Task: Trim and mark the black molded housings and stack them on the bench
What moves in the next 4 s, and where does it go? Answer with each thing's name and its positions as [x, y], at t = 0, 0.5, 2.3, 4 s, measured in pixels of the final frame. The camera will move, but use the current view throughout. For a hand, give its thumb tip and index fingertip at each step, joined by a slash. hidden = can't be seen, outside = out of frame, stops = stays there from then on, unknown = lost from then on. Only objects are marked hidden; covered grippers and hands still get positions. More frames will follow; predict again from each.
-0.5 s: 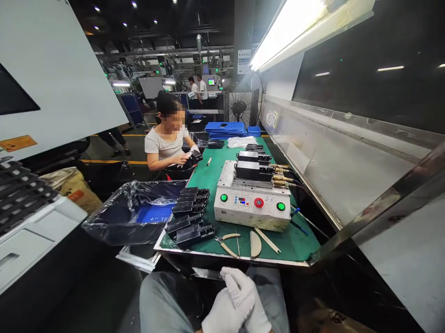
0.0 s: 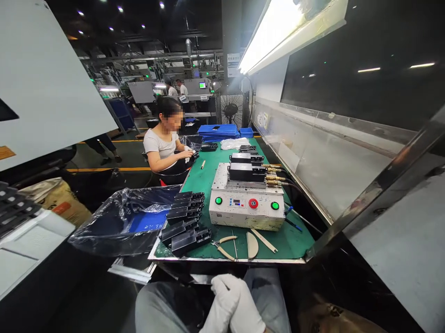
black molded housing: [191, 240] [191, 240] hidden [183, 274]
cream utility knife: [264, 240] [264, 240] [197, 287] [211, 286]
right hand: [213, 279]/[208, 286] [226, 275]/[219, 276] [199, 287]/[194, 284] [210, 284]/[215, 292]

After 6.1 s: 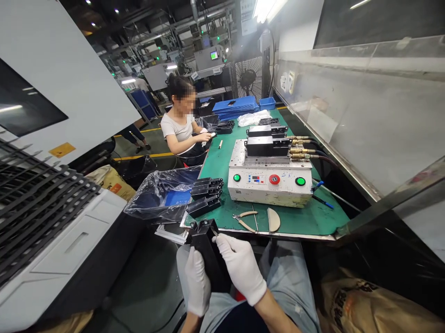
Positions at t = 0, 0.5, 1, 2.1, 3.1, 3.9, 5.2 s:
black molded housing: [210, 252] [216, 249] hidden [214, 261] [208, 245] [211, 247] [216, 238]
cream utility knife: [219, 240] [225, 236] [235, 227] [223, 245] [220, 278] [221, 268] [257, 228]
right hand: [218, 237]/[212, 253] [226, 231]/[216, 242] [234, 222]/[234, 241] [220, 240]/[236, 257] [214, 275]/[239, 285] [216, 266]/[238, 276] [255, 219]/[254, 231]

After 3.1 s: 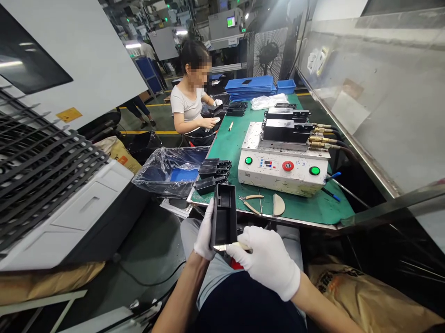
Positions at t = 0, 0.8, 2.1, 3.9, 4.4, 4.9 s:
black molded housing: [225, 217] [226, 220] [228, 214] [225, 190] stops
black molded housing: [209, 183] [209, 183] [209, 183] [185, 197] [191, 203] [214, 216]
cream utility knife: [231, 247] [232, 239] [267, 210] [222, 232] [236, 216] [238, 226]
left hand: [214, 200]/[217, 208] [215, 203]/[222, 209] [227, 204]/[222, 198] [171, 203]/[177, 187] [177, 206]/[184, 190] [200, 205]/[214, 204]
right hand: [227, 243]/[247, 255] [229, 237]/[247, 248] [267, 201]/[262, 212] [220, 229]/[214, 234] [236, 215]/[230, 216] [238, 225]/[237, 225]

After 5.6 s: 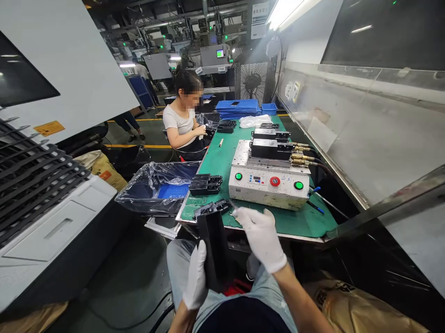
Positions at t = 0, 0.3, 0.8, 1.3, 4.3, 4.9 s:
black molded housing: [214, 248] [212, 248] [211, 241] [213, 251] [233, 255] [239, 251]
cream utility knife: [236, 212] [217, 226] [225, 228] [230, 219] [295, 225] [295, 225]
blue marker pen: [314, 191] [314, 191] [314, 191] [314, 191] hidden [293, 208]
left hand: [205, 238]/[216, 239] [207, 237]/[213, 232] [214, 246]/[205, 237] [202, 232]/[213, 230] [226, 242]/[236, 249] [249, 256]/[238, 238]
right hand: [236, 209]/[231, 218] [218, 225]/[214, 240] [226, 224]/[218, 237] [230, 216]/[233, 236] [305, 185]/[307, 197] [299, 194]/[292, 203]

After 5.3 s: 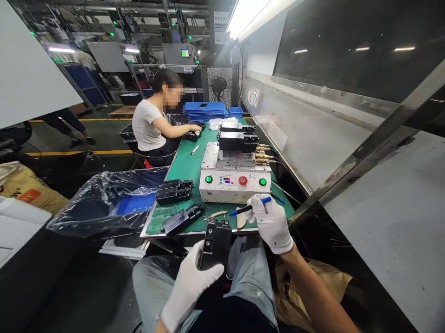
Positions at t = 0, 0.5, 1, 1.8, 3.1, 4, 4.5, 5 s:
black molded housing: [216, 253] [219, 255] [218, 254] [214, 248] [195, 225] [171, 227] hidden hidden
blue marker pen: [251, 206] [240, 211] [242, 220] [231, 237] [227, 280] [210, 278] [197, 283] [234, 209]
left hand: [223, 262]/[213, 242] [222, 267]/[214, 244] [222, 263]/[213, 242] [220, 260]/[210, 240] [199, 216]/[196, 212] [174, 222]/[172, 216] unknown
right hand: [251, 197]/[248, 204] [240, 201]/[237, 207] [230, 211]/[237, 216] [225, 228]/[222, 240] [223, 274]/[215, 278] [207, 275]/[197, 287] [195, 279]/[183, 288] [226, 201]/[221, 209]

